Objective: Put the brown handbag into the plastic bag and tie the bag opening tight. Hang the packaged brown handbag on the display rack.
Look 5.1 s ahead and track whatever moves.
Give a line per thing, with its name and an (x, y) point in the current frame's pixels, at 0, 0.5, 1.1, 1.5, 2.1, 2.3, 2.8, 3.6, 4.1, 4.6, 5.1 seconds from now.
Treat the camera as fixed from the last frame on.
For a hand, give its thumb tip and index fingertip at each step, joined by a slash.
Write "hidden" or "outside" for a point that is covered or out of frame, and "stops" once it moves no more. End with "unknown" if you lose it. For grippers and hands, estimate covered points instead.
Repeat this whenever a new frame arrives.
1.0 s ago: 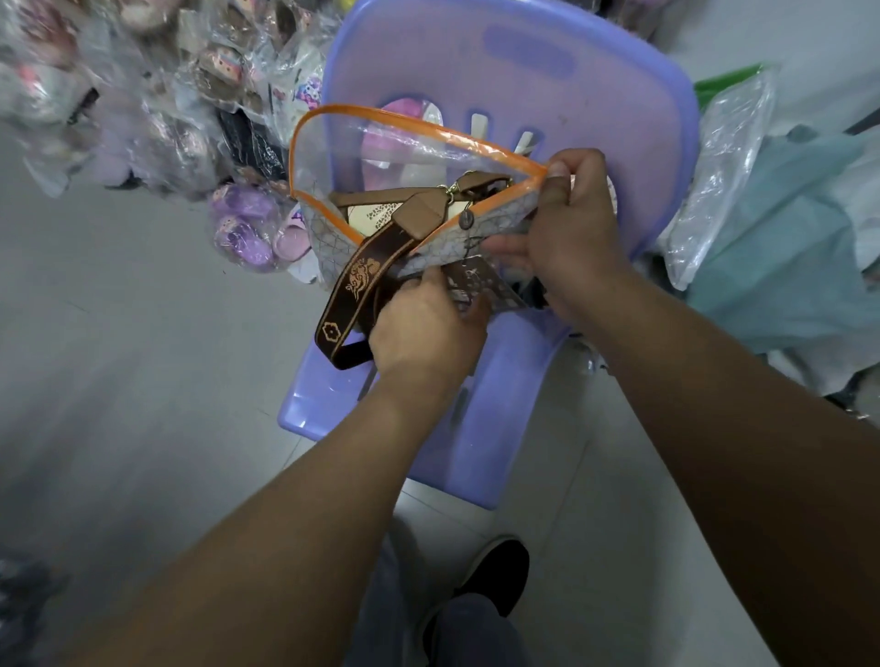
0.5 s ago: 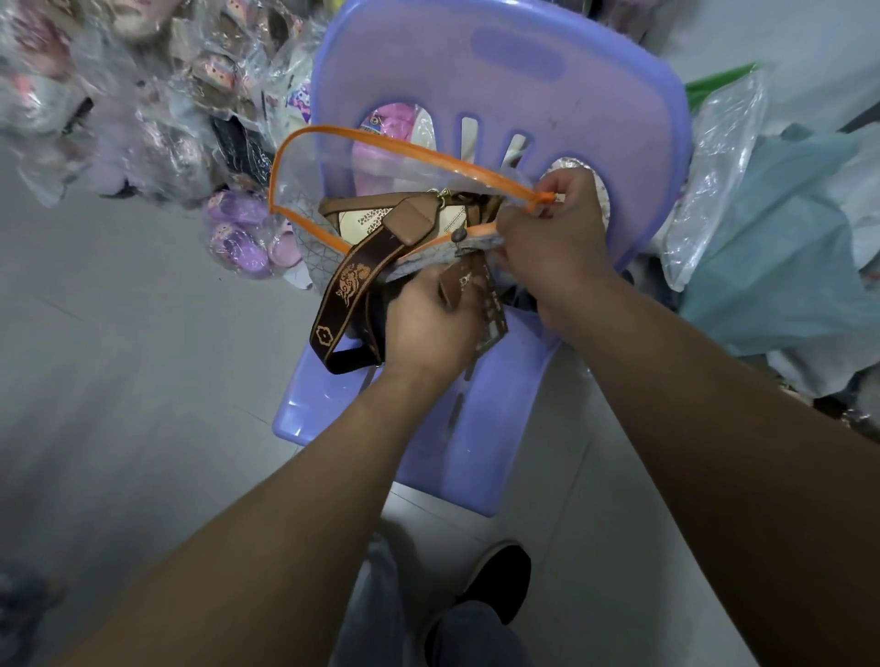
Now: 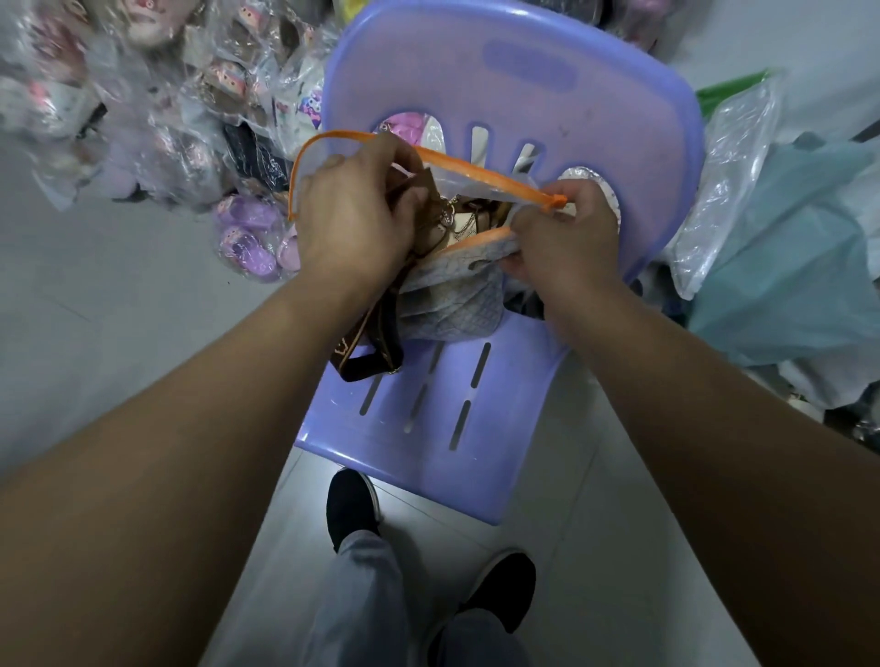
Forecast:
brown and cream handbag: (433, 248) (433, 244) (404, 255) (423, 247) (429, 239) (428, 236) (407, 265) hidden hidden hidden hidden
clear plastic bag with orange zipper: (433, 248) (426, 238) (408, 245) (408, 240) (419, 245) (416, 243) (407, 239) hidden hidden hidden hidden
left hand: (419, 188)/(418, 167) (400, 206)/(380, 208) (370, 306)/(346, 307) (385, 158)/(401, 165) (424, 167)/(405, 187) (374, 132)/(355, 145) (300, 114)/(266, 67) unknown
right hand: (520, 212)/(533, 197) (510, 174)/(525, 173) (472, 227)/(530, 185) (443, 246)/(519, 190) (485, 221)/(523, 180) (500, 203)/(534, 173) (515, 180)/(514, 182) unknown

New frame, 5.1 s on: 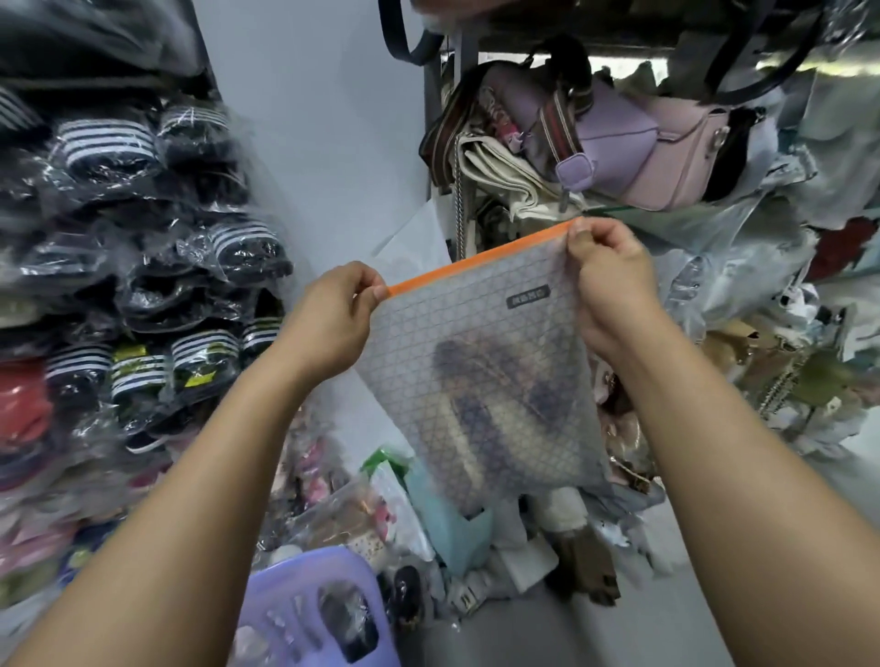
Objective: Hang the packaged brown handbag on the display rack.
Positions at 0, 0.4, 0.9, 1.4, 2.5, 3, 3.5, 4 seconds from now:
brown and cream handbag: (495, 413) (513, 395) (496, 446) (435, 474) (461, 331) (514, 324) (563, 308) (537, 275)
clear plastic bag with orange zipper: (481, 358) (491, 346) (497, 410) (457, 426) (499, 352) (547, 343) (590, 322) (572, 290)
left hand: (380, 283)/(382, 293) (327, 282)/(328, 293) (456, 289)/(446, 318) (446, 354)/(470, 342) (359, 340)/(385, 384) (445, 340)/(438, 348) (519, 322)/(487, 321) (550, 283)/(499, 280)
right hand: (567, 227)/(567, 229) (596, 207)/(594, 206) (601, 308)/(598, 291) (536, 341)/(510, 401) (551, 344)/(527, 341) (578, 334)/(569, 335) (607, 311)/(606, 314) (564, 280)/(571, 286)

